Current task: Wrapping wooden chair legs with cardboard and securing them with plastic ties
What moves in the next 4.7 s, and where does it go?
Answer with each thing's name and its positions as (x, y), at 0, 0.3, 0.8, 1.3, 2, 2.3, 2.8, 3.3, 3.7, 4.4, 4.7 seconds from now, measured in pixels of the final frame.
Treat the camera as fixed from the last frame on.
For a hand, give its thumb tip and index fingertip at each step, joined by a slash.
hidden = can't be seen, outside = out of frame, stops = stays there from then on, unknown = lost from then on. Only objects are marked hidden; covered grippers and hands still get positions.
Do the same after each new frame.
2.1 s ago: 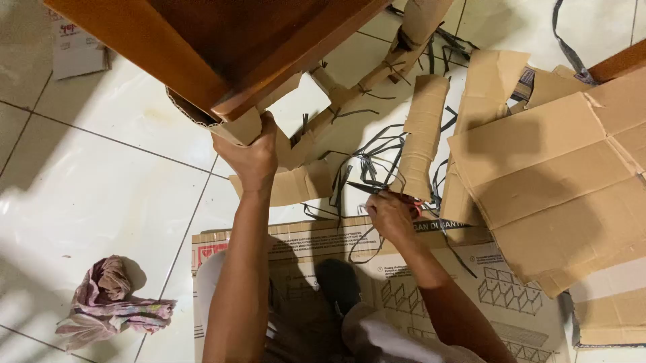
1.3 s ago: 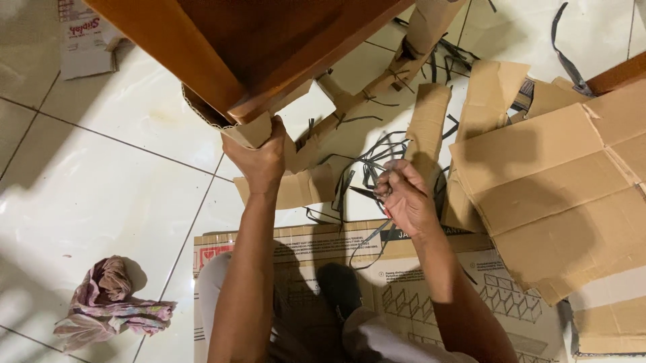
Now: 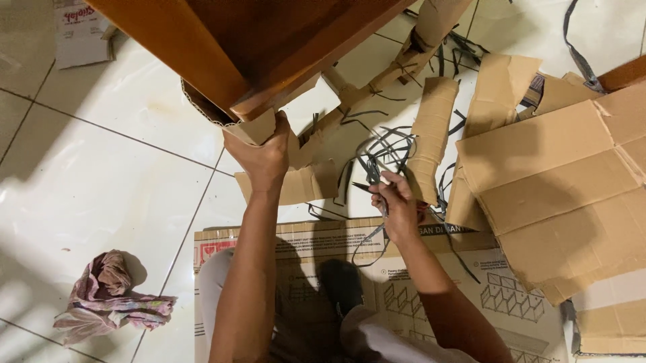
folded cardboard sleeve: (247, 127) (249, 128) (249, 127) (248, 129) (251, 136) (253, 135) (253, 138) (254, 136) (268, 139) (258, 135) (257, 136)
black plastic tie: (384, 205) (409, 146) (421, 135) (411, 177) (385, 125) (298, 115) (256, 128) (208, 143) (238, 175) (226, 167) (222, 167)
tangle of black plastic ties: (385, 153) (391, 166) (393, 176) (369, 169) stops
left hand: (290, 117)/(257, 103) (288, 117)/(254, 103) (290, 118)/(258, 104) (290, 119)/(257, 103) (292, 119)/(263, 101) (290, 120)/(259, 103) (286, 117)/(265, 100) (286, 147)/(263, 116) (253, 150)/(246, 127) (226, 149)/(231, 119) (223, 150)/(230, 117)
right hand: (383, 184)/(384, 173) (401, 192)/(396, 162) (433, 133)/(420, 139) (426, 176)/(418, 175) (392, 133)/(391, 132) (317, 133)/(319, 119) (270, 160)/(270, 125) (258, 156)/(253, 123) (282, 164)/(280, 151) (293, 132)/(297, 137) (288, 126)/(285, 134)

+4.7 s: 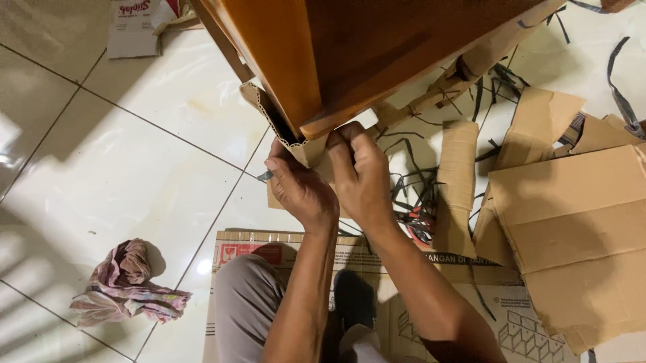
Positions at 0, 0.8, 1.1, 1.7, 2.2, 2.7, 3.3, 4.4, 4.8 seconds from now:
black plastic tie: (268, 175) (304, 169) (297, 170) (307, 178) (299, 178) (306, 181) (304, 173) (308, 165) (311, 172)
left hand: (272, 160)/(282, 128) (301, 168)/(286, 160) (298, 177)/(289, 170) (305, 177)/(305, 182) (311, 197)/(307, 194) (305, 194)/(296, 176) (292, 169)/(303, 182) (299, 172)/(301, 185) (304, 172)/(306, 184)
right hand: (336, 143)/(331, 150) (315, 165)/(305, 171) (311, 178)/(296, 175) (306, 211)/(292, 200) (307, 172)/(308, 184) (308, 170)/(301, 179) (316, 185)/(312, 195) (307, 164)/(313, 158) (321, 165)/(325, 157)

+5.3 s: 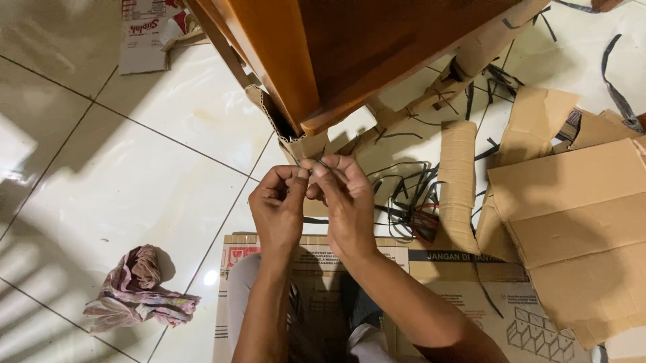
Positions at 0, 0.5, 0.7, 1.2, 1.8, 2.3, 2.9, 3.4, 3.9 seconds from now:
black plastic tie: (313, 169) (314, 170) (307, 170) (301, 161) (304, 159) (301, 162) (313, 174) (309, 176) (318, 176)
left hand: (308, 169)/(312, 176) (304, 170)/(309, 184) (291, 162)/(294, 189) (263, 154)/(276, 171) (276, 139)/(287, 168) (250, 170)/(268, 180) (300, 176)/(297, 172) (304, 168)/(285, 167) (315, 168)/(310, 162)
right hand: (314, 166)/(320, 160) (327, 166)/(321, 166) (327, 157)/(325, 162) (337, 146)/(340, 151) (338, 149)/(336, 166) (330, 162)/(333, 167) (327, 168)/(321, 163) (327, 171)/(312, 167) (320, 180)/(317, 185)

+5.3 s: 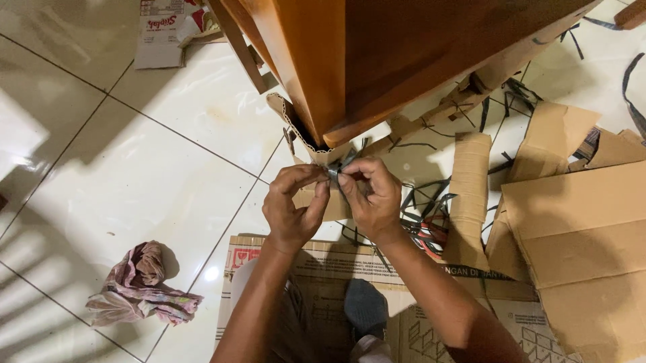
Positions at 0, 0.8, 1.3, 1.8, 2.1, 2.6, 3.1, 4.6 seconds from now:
black plastic tie: (334, 172) (335, 175) (331, 177) (334, 179) (329, 181) (328, 180) (330, 183) (335, 198)
left hand: (322, 178)/(309, 173) (326, 177)/(300, 171) (319, 185)/(318, 177) (310, 171)/(311, 170) (306, 168)/(310, 167) (308, 175)/(306, 166) (327, 180)/(330, 182) (357, 229)/(360, 232)
right hand: (344, 174)/(347, 173) (343, 181)/(335, 178) (340, 183)/(329, 179) (344, 190)/(343, 182) (345, 201)/(342, 198) (350, 208)/(347, 206) (348, 208)/(344, 209) (410, 234)/(407, 224)

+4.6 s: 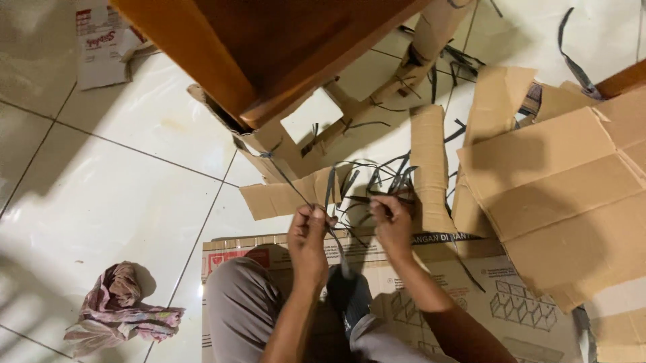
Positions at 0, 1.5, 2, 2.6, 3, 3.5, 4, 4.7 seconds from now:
red-handled scissors: (406, 201) (359, 234) (354, 237) (350, 243) (347, 239) (352, 242) (353, 226) (307, 216)
black plastic tie: (292, 184) (266, 193) (274, 201) (277, 202) (282, 203) (284, 205) (276, 189) (273, 187)
left hand: (317, 209)/(321, 212) (365, 234)/(363, 230) (359, 238)/(356, 232) (356, 246)/(353, 240) (353, 243)/(349, 238) (350, 253)/(352, 241) (265, 224)/(290, 212) (270, 222)/(270, 214)
right hand: (374, 209)/(371, 200) (369, 254)/(371, 237) (390, 222)/(390, 215) (358, 244)/(360, 224) (389, 224)/(392, 208) (357, 242)/(354, 222) (359, 234)/(350, 212) (310, 234)/(301, 205)

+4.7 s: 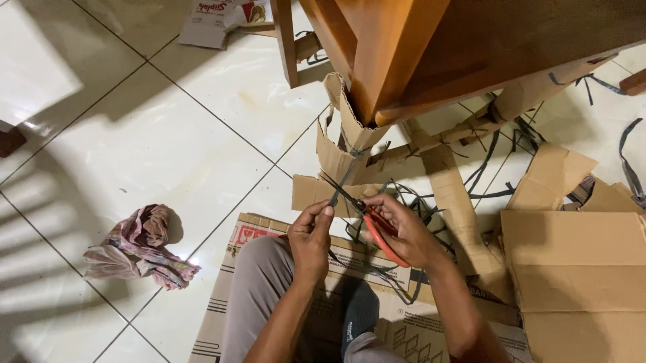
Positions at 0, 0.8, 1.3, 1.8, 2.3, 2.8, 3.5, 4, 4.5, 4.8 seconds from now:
red-handled scissors: (368, 217) (372, 211) (374, 207) (371, 213) (416, 234) (408, 239) (433, 236) stops
black plastic tie: (342, 182) (342, 179) (344, 177) (348, 161) stops
black plastic tie: hidden hidden hidden (348, 221) (351, 225) (359, 229) (389, 209) (381, 180) (376, 150) (375, 155)
left hand: (333, 211)/(334, 204) (329, 211)/(331, 203) (332, 210)/(334, 202) (329, 215)/(332, 211) (340, 221)/(342, 219) (352, 228)/(352, 225) (345, 210)/(335, 197) (371, 159)/(340, 125) (368, 153)/(350, 136) (370, 162)/(353, 138)
right hand: (365, 234)/(362, 206) (362, 226)/(360, 198) (366, 226)/(364, 201) (362, 234)/(363, 205) (405, 230)/(420, 216) (405, 247)/(410, 244) (404, 215)/(397, 202) (385, 190)/(382, 181) (365, 183)/(372, 172) (362, 181)/(363, 165)

